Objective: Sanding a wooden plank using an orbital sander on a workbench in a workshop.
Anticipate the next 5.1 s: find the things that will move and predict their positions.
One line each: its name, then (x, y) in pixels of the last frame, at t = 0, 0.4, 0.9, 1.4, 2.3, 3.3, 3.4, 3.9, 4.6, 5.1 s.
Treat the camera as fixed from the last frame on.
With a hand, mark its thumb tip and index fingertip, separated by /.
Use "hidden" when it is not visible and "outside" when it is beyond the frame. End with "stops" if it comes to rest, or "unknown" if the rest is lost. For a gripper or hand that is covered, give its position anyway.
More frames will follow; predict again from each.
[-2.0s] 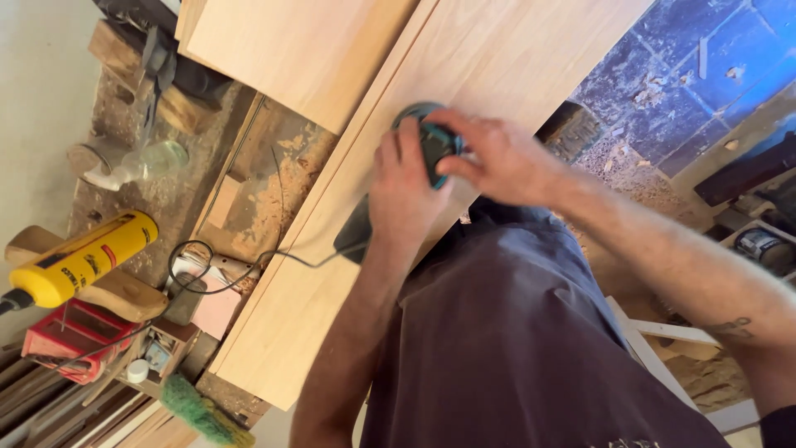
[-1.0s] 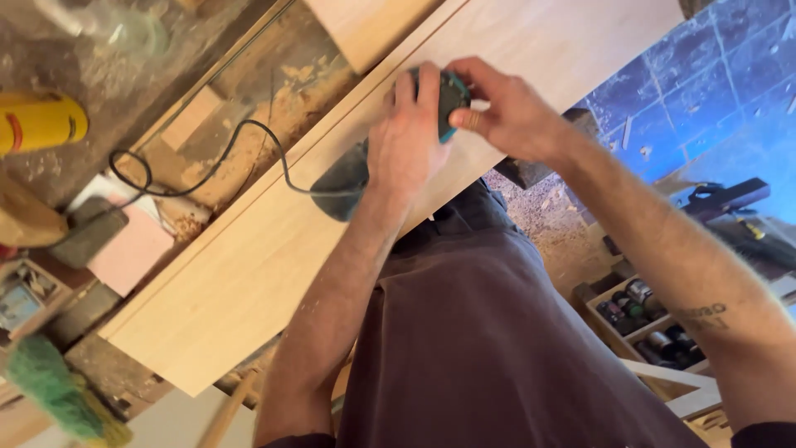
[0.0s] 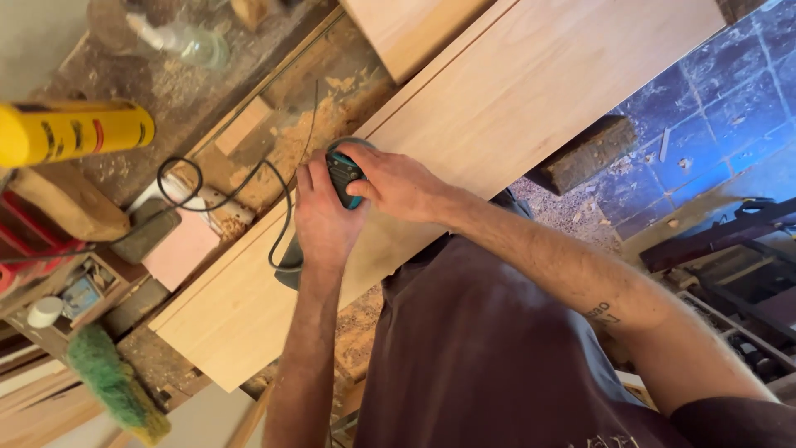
teal and black corded orbital sander: (345, 178) (434, 78) outside outside (339, 206) (481, 95) (527, 41) outside outside (781, 4)
left hand: (363, 192)/(320, 151) (445, 110)/(411, 49) outside outside (364, 225)/(319, 178) (490, 125)/(462, 74) (528, 80)/(508, 16) outside outside (750, 59)/outside
right hand: (344, 185)/(337, 146) (441, 81)/(434, 34) outside outside (336, 219)/(326, 177) (496, 103)/(485, 59) (541, 50)/(534, 1) unknown

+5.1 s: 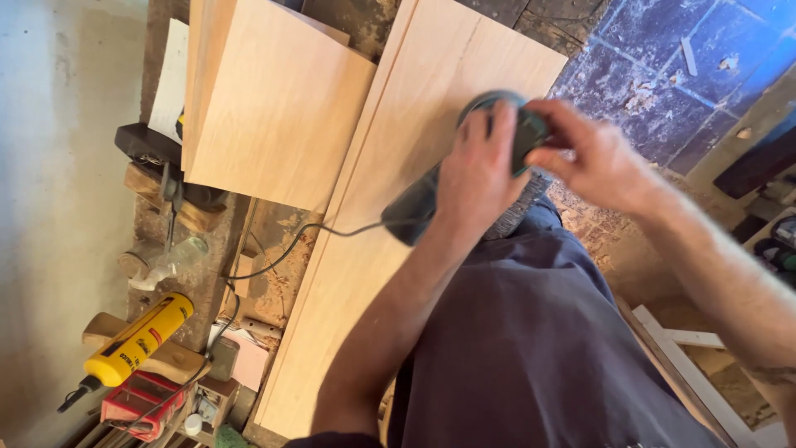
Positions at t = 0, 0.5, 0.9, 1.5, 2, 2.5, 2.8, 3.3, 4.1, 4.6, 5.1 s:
teal and black corded orbital sander: (507, 139) (442, 236) (472, 189) (527, 44) (439, 76) (443, 199) (414, 268) (362, 281) (467, 80) (418, 98) (438, 163)
left hand: (525, 169)/(507, 106) (456, 260)/(431, 220) (489, 204)/(460, 164) (537, 66)/outside (462, 86)/(425, 46) (456, 217)/(430, 171) (436, 279)/(407, 247) (380, 292)/(346, 266) (482, 103)/(450, 42) (443, 106)/(403, 74) (461, 182)/(421, 138)
right hand: (522, 162)/(521, 118) (448, 266)/(441, 218) (478, 217)/(477, 168) (534, 56)/(545, 31) (451, 87)/(444, 54) (450, 225)/(446, 181) (414, 297)/(408, 252) (366, 305)/(352, 266) (477, 97)/(463, 55) (432, 109)/(417, 76) (443, 188)/(439, 146)

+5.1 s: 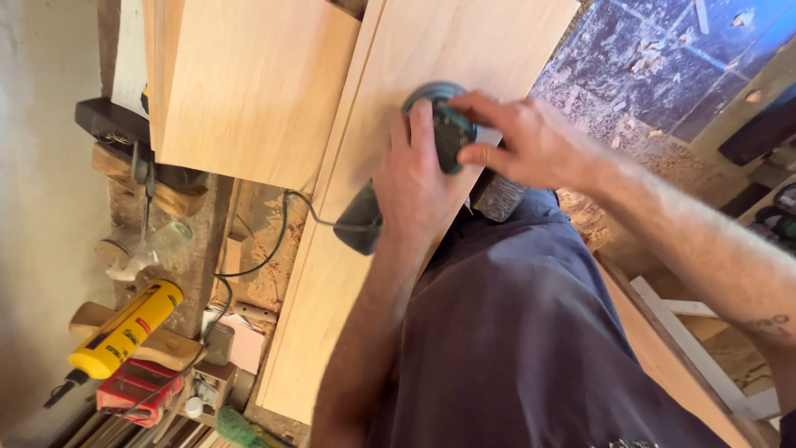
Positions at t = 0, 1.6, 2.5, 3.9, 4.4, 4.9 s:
teal and black corded orbital sander: (443, 133) (546, 3) (433, 283) (499, 91) (426, 60) (354, 30)
left hand: (469, 155)/(423, 103) (558, 30)/outside (448, 291)/(422, 257) (519, 118)/(494, 40) unknown

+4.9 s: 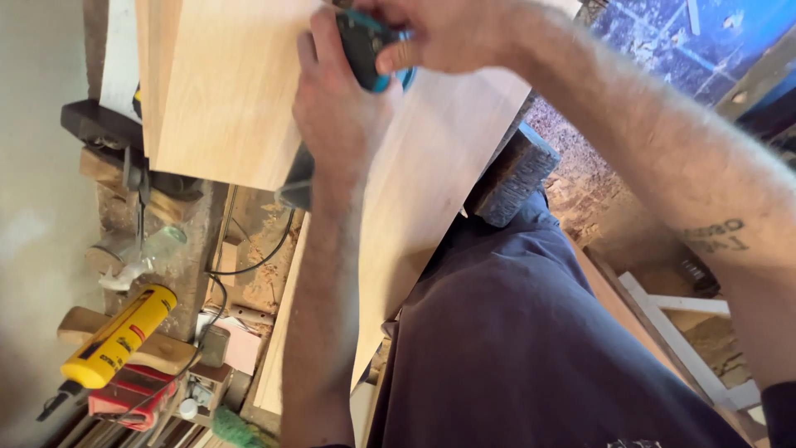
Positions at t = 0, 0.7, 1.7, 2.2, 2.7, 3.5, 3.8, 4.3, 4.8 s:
teal and black corded orbital sander: (367, 52) (280, 299) (326, 248) (395, 54) (428, 53) (352, 303) (325, 281) (418, 94) (444, 163)
left hand: (391, 64)/(336, 20) (306, 300)/(254, 286) (352, 255)/(305, 233) (421, 71)/(357, 9) (451, 60)/(407, 18) (388, 316)/(332, 280) (362, 290)/(300, 263) (453, 128)/(402, 50) (471, 192)/(431, 127)
right hand: (374, 79)/(356, 55) (286, 315)/(266, 287) (330, 268)/(316, 230) (410, 68)/(404, 41) (445, 66)/(424, 36) (353, 332)/(337, 274) (322, 309)/(305, 257) (406, 111)/(418, 53) (433, 183)/(442, 124)

